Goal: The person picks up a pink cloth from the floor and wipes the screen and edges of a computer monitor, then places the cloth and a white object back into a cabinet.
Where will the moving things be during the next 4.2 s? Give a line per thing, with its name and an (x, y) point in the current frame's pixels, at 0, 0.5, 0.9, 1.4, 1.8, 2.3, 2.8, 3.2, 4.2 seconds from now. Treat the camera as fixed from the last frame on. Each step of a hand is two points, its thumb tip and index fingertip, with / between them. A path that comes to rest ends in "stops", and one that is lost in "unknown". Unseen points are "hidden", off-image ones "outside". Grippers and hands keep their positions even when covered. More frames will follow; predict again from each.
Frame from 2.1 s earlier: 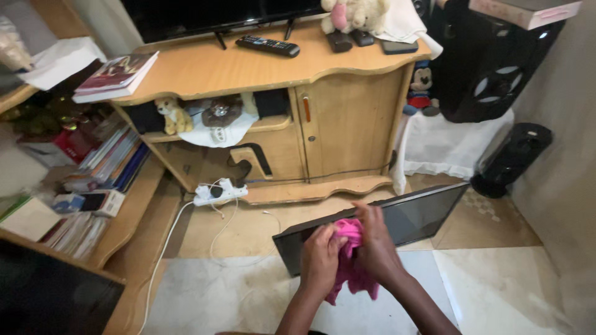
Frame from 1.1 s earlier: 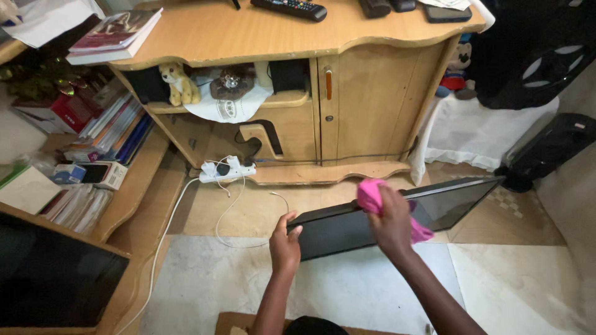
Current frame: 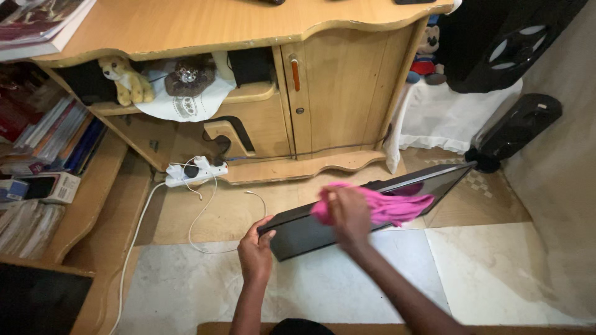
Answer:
pink cloth: (374, 206) (291, 229) (407, 192) (358, 216) (435, 181) (384, 204) (508, 167) (460, 180) (529, 186)
black flat-screen monitor: (363, 212) (360, 208) (358, 211) (368, 209) (371, 210) (371, 214) (377, 210) (371, 217) (385, 212)
left hand: (273, 231)/(271, 219) (265, 232)/(268, 217) (275, 229)/(264, 209) (361, 221)/(331, 164) (358, 228)/(351, 188) (354, 228)/(358, 189) (350, 223)/(362, 189) (349, 222)/(362, 190) (378, 229)/(366, 182)
right hand: (326, 198)/(324, 191) (280, 218)/(287, 213) (372, 179)/(373, 180) (356, 186)/(359, 181) (437, 162)/(438, 166) (387, 185)/(391, 182) (476, 152)/(475, 153) (405, 179)/(410, 177) (577, 168)/(549, 166)

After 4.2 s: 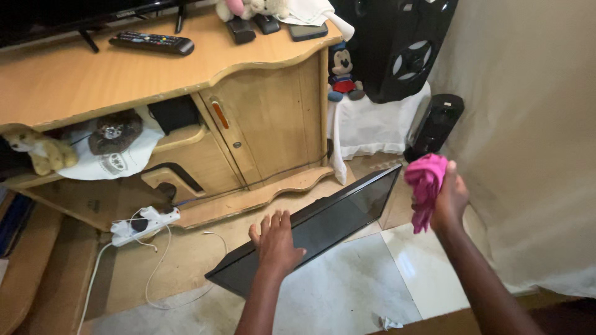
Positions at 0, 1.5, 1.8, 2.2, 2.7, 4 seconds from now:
pink cloth: (426, 186) (326, 186) (314, 210) (249, 249) (348, 183) (253, 257)
black flat-screen monitor: (312, 233) (294, 242) (296, 240) (297, 234) (288, 243) (298, 233)
left hand: (304, 251)/(286, 209) (214, 263)/(205, 250) (219, 263)/(208, 246) (203, 257)/(192, 246) (208, 272)/(191, 246) (235, 242)/(229, 237)
right hand: (453, 166)/(436, 167) (331, 199)/(324, 182) (287, 219)/(290, 202) (212, 264)/(208, 244) (340, 199)/(340, 176) (250, 276)/(240, 266)

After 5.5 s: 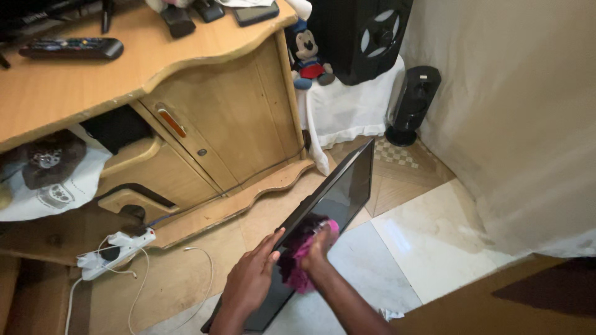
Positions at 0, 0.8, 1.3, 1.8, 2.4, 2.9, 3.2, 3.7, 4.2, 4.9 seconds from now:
pink cloth: (307, 255) (345, 229) (301, 236) (274, 272) (262, 322) (315, 273) (348, 232) (373, 173) (368, 201) (272, 257)
black flat-screen monitor: (300, 237) (297, 237) (297, 234) (287, 236) (285, 236) (288, 234) (287, 232) (290, 234) (286, 250) (233, 303)
left hand: (278, 253)/(281, 228) (275, 252)/(278, 229) (269, 242)/(274, 232) (259, 242)/(264, 227) (254, 235)/(253, 230) (259, 234)/(257, 228) (263, 233)/(259, 228) (262, 238)/(257, 230) (259, 287)/(249, 256) (187, 331)/(191, 324)
right hand: (331, 219)/(326, 217) (359, 201)/(343, 197) (304, 232)/(284, 230) (258, 268)/(237, 260) (264, 287)/(254, 284) (323, 251)/(325, 253) (354, 210)/(351, 208) (382, 157)/(377, 150) (328, 208)/(313, 181) (273, 265)/(250, 234)

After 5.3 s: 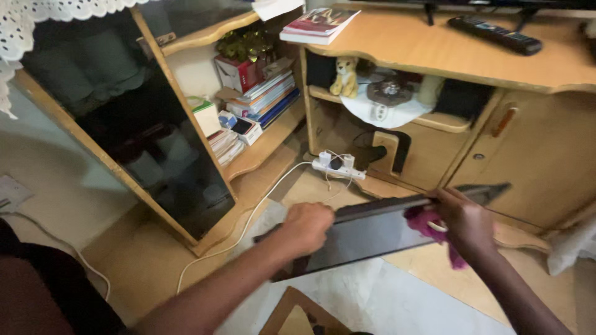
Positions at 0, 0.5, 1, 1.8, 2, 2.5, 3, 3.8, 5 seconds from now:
pink cloth: (438, 231) (299, 153) (268, 112) (285, 90) (291, 96) (288, 92) (295, 91) (265, 133) (253, 173)
black flat-screen monitor: (372, 234) (246, 183) (230, 138) (250, 112) (255, 114) (256, 106) (259, 103) (257, 95) (262, 100)
left hand: (317, 232)/(321, 226) (220, 195)/(211, 187) (210, 152)/(201, 152) (230, 122)/(227, 123) (233, 118)/(229, 118) (236, 111)/(233, 109) (240, 107)/(239, 106) (242, 108)/(245, 102) (240, 104)/(242, 90)
right hand: (426, 221)/(427, 196) (296, 137)/(287, 131) (263, 107)/(256, 103) (277, 84)/(269, 78) (284, 86)/(287, 89) (283, 75)/(282, 73) (286, 75)/(290, 71) (270, 119)/(271, 109) (248, 155)/(256, 147)

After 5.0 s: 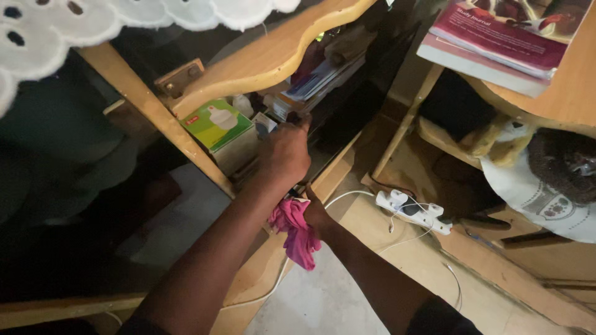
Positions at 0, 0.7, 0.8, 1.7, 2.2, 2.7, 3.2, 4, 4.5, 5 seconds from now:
pink cloth: (295, 229) (295, 248) (294, 248) (280, 275) (270, 270) (283, 254) (295, 237) (295, 241) (281, 264) (286, 268)
left hand: (298, 147)/(306, 119) (293, 146)/(303, 118) (291, 145)/(305, 115) (271, 168)/(285, 132) (279, 161)/(289, 134) (285, 156)/(289, 138) (283, 160)/(285, 141) (274, 164)/(278, 140) (270, 166)/(277, 137) (277, 171)/(278, 139)
right hand: (292, 202)/(302, 181) (289, 220)/(300, 197) (292, 214)/(301, 198) (270, 250)/(288, 215) (272, 226)/(271, 212) (282, 216)/(301, 195) (315, 181)/(298, 186) (286, 215)/(311, 180) (273, 236)/(295, 198) (290, 236)/(294, 219)

